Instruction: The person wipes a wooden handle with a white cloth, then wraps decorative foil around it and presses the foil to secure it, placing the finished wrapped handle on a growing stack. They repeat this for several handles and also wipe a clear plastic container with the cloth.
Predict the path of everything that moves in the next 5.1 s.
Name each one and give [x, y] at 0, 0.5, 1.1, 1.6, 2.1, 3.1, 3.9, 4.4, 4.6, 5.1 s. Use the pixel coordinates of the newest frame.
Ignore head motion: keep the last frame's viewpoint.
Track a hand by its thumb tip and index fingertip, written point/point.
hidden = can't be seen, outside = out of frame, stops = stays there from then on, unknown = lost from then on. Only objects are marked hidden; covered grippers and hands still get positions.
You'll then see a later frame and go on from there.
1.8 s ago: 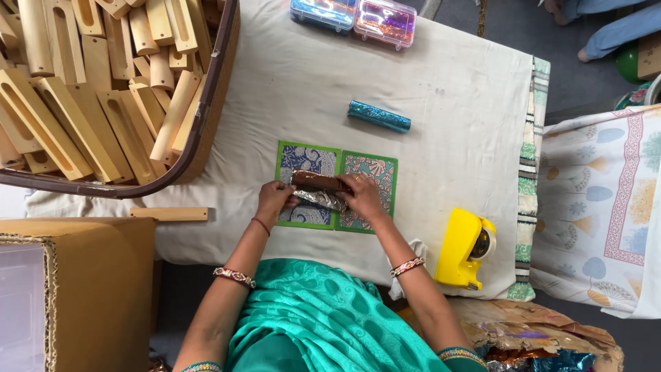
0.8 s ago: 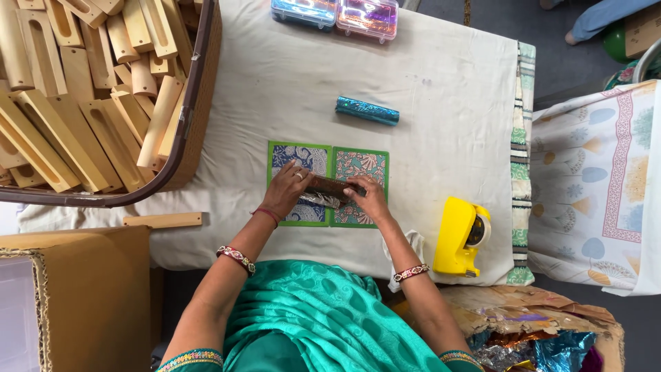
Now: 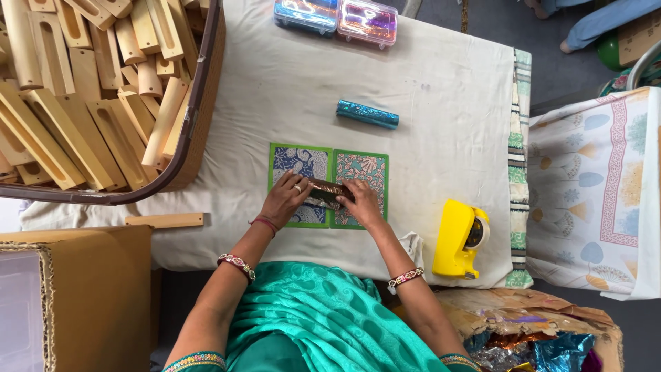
brown foil roll: [324, 190] [326, 191] [352, 145] [362, 127] [367, 136] stops
slotted wooden handle: [165, 220] [165, 220] [165, 220] [165, 220] [165, 220] [165, 220] [196, 218] [263, 204] [261, 212] [257, 214]
slotted wooden handle: [164, 121] [164, 121] [164, 121] [164, 121] [164, 121] [164, 121] [164, 121] [164, 121] [184, 151] [206, 95]
left hand: [301, 195]/[310, 183] [310, 194]/[308, 183] [304, 222]/[305, 202] [303, 224]/[304, 206] [305, 228]/[308, 212] [192, 205]/[201, 202] [221, 222]/[227, 206] [247, 178]/[263, 175] [249, 181]/[267, 185] [246, 181]/[266, 190]
right hand: [336, 199]/[342, 180] [339, 203]/[339, 184] [368, 165]/[371, 145] [377, 146]/[383, 130] [351, 178]/[356, 165] [374, 195]/[376, 205] [332, 212]/[333, 206] [184, 148]/[183, 133] [149, 130]/[155, 99] [231, 70]/[232, 48]

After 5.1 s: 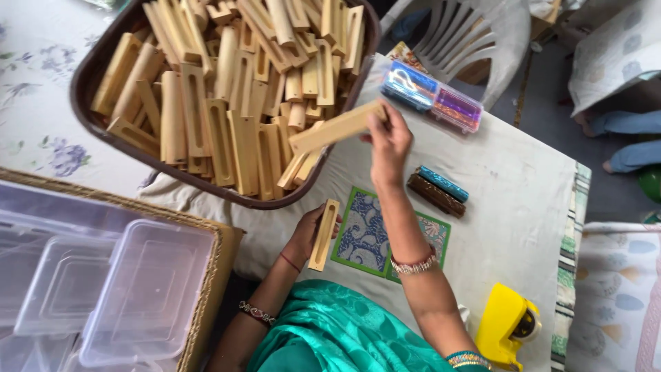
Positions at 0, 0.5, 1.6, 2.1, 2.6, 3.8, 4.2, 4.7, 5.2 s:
slotted wooden handle: [324, 235] [354, 224] [357, 224] [356, 222] [364, 221] [366, 223] [363, 223] [356, 218] [358, 219]
slotted wooden handle: [338, 127] [414, 215] [406, 228] stops
white cloth: [463, 318] [463, 318] [381, 248] [365, 237] [365, 249] [374, 224] [385, 226] [353, 232] [354, 233]
left hand: [323, 203]/[337, 216] [349, 226]/[351, 215] [340, 224]/[347, 233] [336, 222]/[342, 233] [343, 217]/[353, 230] [347, 228]/[349, 237] [352, 230]/[351, 241] [326, 212]/[343, 223] [331, 213]/[345, 225]
right hand: [372, 116]/[376, 100] [417, 232]/[425, 225] [368, 259]/[365, 241] [353, 243]/[349, 235] [360, 257]/[350, 245] [363, 236]/[363, 221] [382, 222]/[378, 216] [346, 252]/[343, 225] [345, 255]/[342, 228]

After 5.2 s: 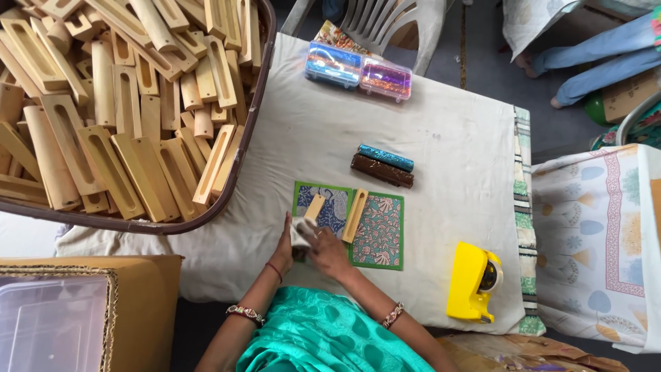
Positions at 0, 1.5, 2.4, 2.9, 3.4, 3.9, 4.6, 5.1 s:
slotted wooden handle: [311, 215] [314, 195] [324, 206] [309, 199] [342, 213] [315, 190] [304, 187] [322, 217]
white cloth: [302, 234] [318, 252] [320, 255] [333, 237] [364, 166] [320, 201] [309, 209] [344, 185]
left hand: [287, 214]/[307, 222] [305, 196]/[318, 204] [321, 210]/[327, 215] [305, 199]/[315, 207] [344, 210]/[348, 222] [310, 198]/[324, 207] [301, 188]/[315, 195] [327, 213]/[329, 224]
right hand: [310, 253]/[299, 227] [321, 266]/[314, 250] [322, 268]/[314, 254] [336, 248]/[326, 237] [358, 174]/[355, 165] [319, 218]/[317, 199] [311, 224]/[303, 208] [336, 179]/[335, 166]

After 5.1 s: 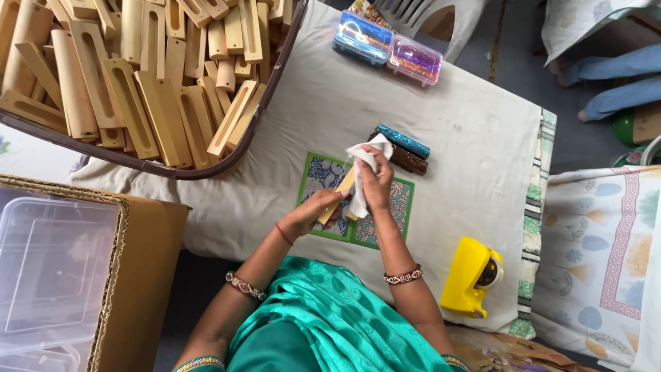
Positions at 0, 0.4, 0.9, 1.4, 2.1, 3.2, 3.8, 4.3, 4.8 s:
slotted wooden handle: [339, 193] [327, 177] [322, 176] [331, 184] [332, 198] [333, 207] [331, 192] [330, 193] [316, 192]
white cloth: [366, 165] [334, 199] [333, 195] [332, 196] [366, 173] [349, 172] [353, 172] [345, 194] [345, 190]
left hand: [345, 190]/[345, 202] [313, 166]/[335, 177] [310, 164]/[332, 174] [315, 169]/[339, 172] [334, 176]/[341, 195] [339, 183]/[349, 186] [336, 178]/[340, 189] [326, 176]/[340, 187] [306, 181]/[321, 189]
right hand: [359, 158]/[360, 145] [320, 215]/[326, 197] [323, 207]/[327, 194] [329, 214]/[328, 194] [366, 165]/[362, 162] [334, 189]/[344, 168] [355, 173]/[369, 149] [339, 197]/[335, 176] [339, 175]/[344, 170]

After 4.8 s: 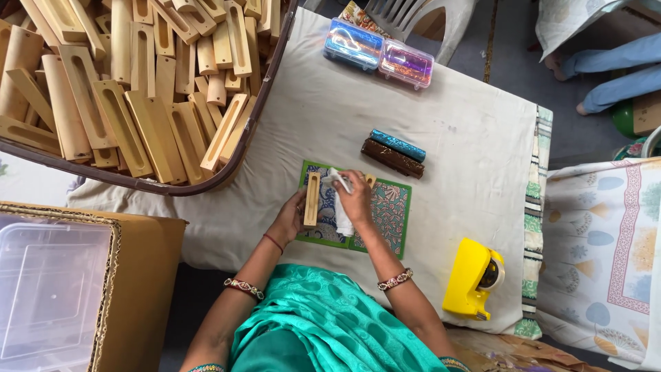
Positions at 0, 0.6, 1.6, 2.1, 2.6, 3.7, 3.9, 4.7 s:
slotted wooden handle: [312, 199] [312, 202] [297, 165] stops
slotted wooden handle: [369, 185] [369, 185] [352, 199] [342, 205] [342, 206] [352, 202] [345, 203] [340, 204]
white cloth: [340, 196] [310, 225] [372, 210] [353, 194] [351, 189] [326, 208] [337, 200] [351, 190]
left hand: [301, 189]/[316, 196] [302, 198]/[315, 200] [326, 220]/[319, 212] [321, 229]/[313, 218] [321, 227]/[313, 216] [321, 213]/[323, 212] [323, 224]/[325, 217] [312, 205]/[321, 214]
right hand: [333, 182]/[338, 176] [309, 235]/[310, 224] [374, 214]/[378, 199] [355, 195]/[352, 193] [354, 202]/[352, 186] [337, 225]/[322, 207] [346, 211]/[334, 194] [358, 201]/[352, 180]

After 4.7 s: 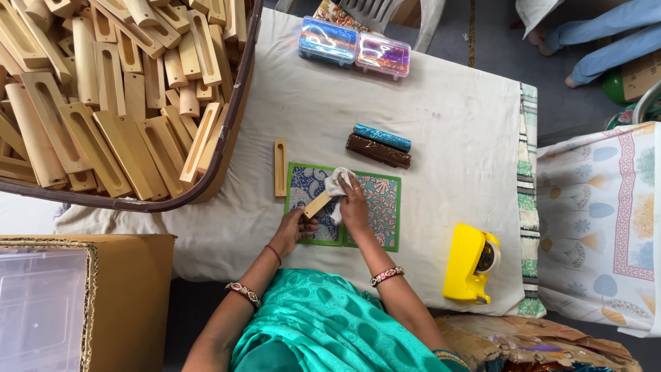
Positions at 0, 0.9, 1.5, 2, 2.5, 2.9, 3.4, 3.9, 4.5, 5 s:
slotted wooden handle: [321, 202] [315, 206] [329, 198] [319, 200] [319, 204] [312, 196] [318, 200] [306, 202] [325, 209] [303, 190]
white cloth: [337, 186] [312, 201] [346, 189] [337, 186] [340, 188] [326, 225] [331, 175] [313, 230] [332, 171] [322, 225]
left hand: [301, 205]/[312, 214] [308, 210]/[311, 221] [323, 206]/[326, 212] [313, 193]/[331, 205] [312, 196]/[330, 210] [307, 191]/[315, 199] [317, 194]/[320, 198] [302, 189]/[311, 193] [316, 191]/[332, 205] [296, 179]/[303, 180]
right hand: [345, 196]/[336, 176] [327, 215]/[309, 200] [353, 172]/[345, 177] [339, 195]/[340, 179] [342, 196]/[337, 190] [324, 234]/[317, 223] [331, 182]/[331, 171] [317, 240]/[313, 232] [329, 185]/[328, 170] [316, 235]/[318, 219]

